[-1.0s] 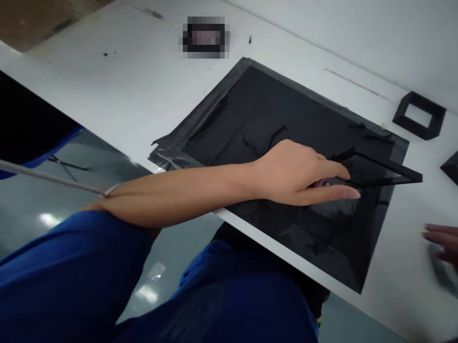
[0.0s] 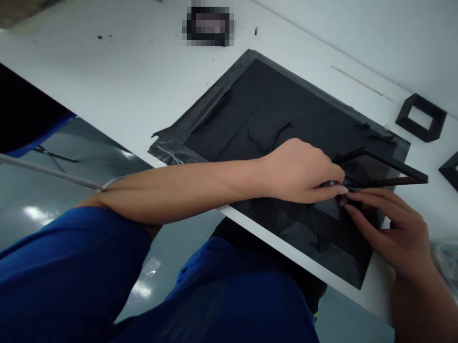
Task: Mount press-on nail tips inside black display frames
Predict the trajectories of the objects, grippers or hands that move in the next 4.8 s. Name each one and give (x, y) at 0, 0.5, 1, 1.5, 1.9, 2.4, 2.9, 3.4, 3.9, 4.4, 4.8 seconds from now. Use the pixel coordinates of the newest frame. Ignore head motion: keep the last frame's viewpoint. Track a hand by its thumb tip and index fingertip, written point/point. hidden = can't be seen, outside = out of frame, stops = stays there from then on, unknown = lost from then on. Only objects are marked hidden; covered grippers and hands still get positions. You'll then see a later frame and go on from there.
pink press-on nail tip: (343, 201) (342, 198) (346, 196) (348, 192) (350, 194) (348, 192) (346, 194) (344, 192) (343, 191) stops
left hand: (346, 189)/(334, 185) (335, 192)/(336, 184) (326, 191)/(329, 188) (330, 192)/(331, 188) (331, 192)/(333, 187) (333, 192)/(335, 184) (333, 194)/(336, 188) (332, 194)/(337, 184) (333, 191)/(332, 185) stops
right hand: (350, 209)/(348, 197) (350, 205)/(346, 199) (350, 201)/(350, 196) (354, 201)/(349, 193) (359, 200)/(355, 193) (360, 197)/(359, 190) (351, 203)/(348, 191) (348, 202)/(346, 191) (347, 202)/(348, 192) (346, 200)/(346, 192) (346, 204)/(342, 195)

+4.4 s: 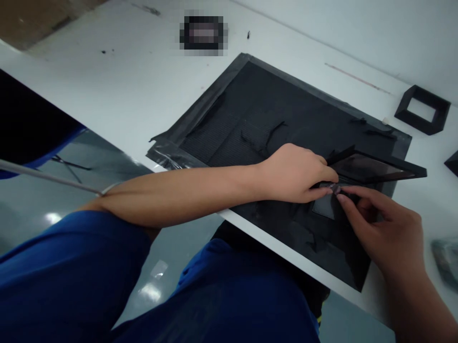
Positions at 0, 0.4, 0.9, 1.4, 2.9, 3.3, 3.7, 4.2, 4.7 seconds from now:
right hand: (344, 199)/(344, 190) (343, 202)/(339, 193) (341, 202)/(337, 192) (341, 203)/(338, 193) (344, 199)/(346, 187) (344, 200)/(342, 192) (341, 203)/(340, 188) (413, 228)/(416, 213) outside

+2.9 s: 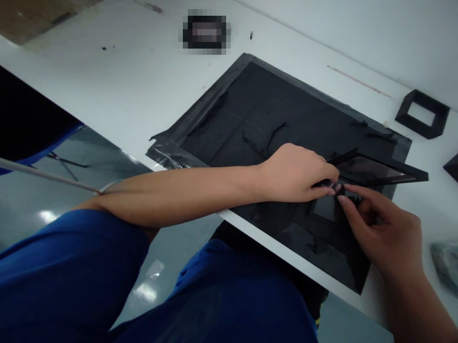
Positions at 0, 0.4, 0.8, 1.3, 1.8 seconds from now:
left hand: (330, 188)/(329, 183) (330, 189)/(330, 185) (333, 189)/(330, 184) (331, 190)/(328, 184) (329, 187)/(342, 190)
right hand: (344, 201)/(347, 189) (344, 202)/(342, 194) (342, 205)/(341, 190) (414, 232)/(417, 217) outside

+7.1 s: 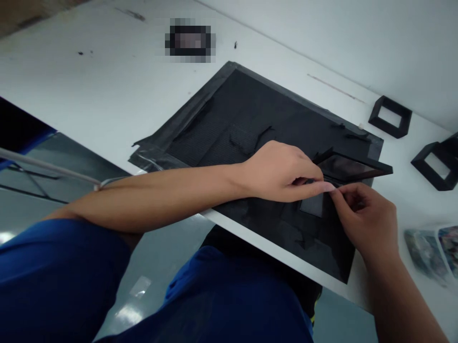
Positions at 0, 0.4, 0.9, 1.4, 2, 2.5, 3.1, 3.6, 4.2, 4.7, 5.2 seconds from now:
pink press-on nail tip: (339, 191) (330, 190) (328, 190) (330, 187) (329, 188) (328, 186) (323, 184) (322, 185) (322, 185) (322, 185) hidden
left hand: (333, 190)/(315, 189) (324, 185)/(315, 182) (324, 187)/(314, 184) (326, 187)/(313, 185) (325, 185)/(314, 183) (325, 184)/(315, 182) (313, 188)/(318, 180) (311, 186)/(313, 180) (309, 185)/(311, 180) (309, 185)/(311, 179) (322, 192)/(315, 186)
right hand: (332, 190)/(337, 199) (334, 196)/(335, 192) (330, 198)/(332, 194) (332, 194)/(328, 188) (327, 196)/(333, 189) (327, 193)/(328, 184) stops

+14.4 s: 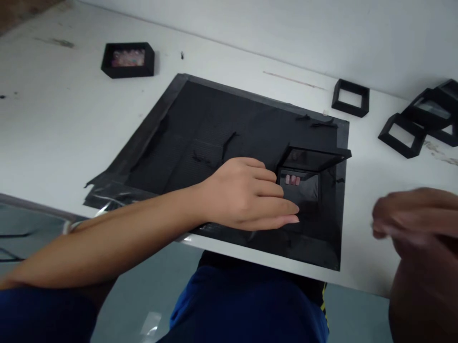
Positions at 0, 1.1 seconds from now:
left hand: (292, 221)/(292, 208) (295, 207)/(285, 199)
right hand: (384, 226)/(377, 215) (314, 194)/(309, 187)

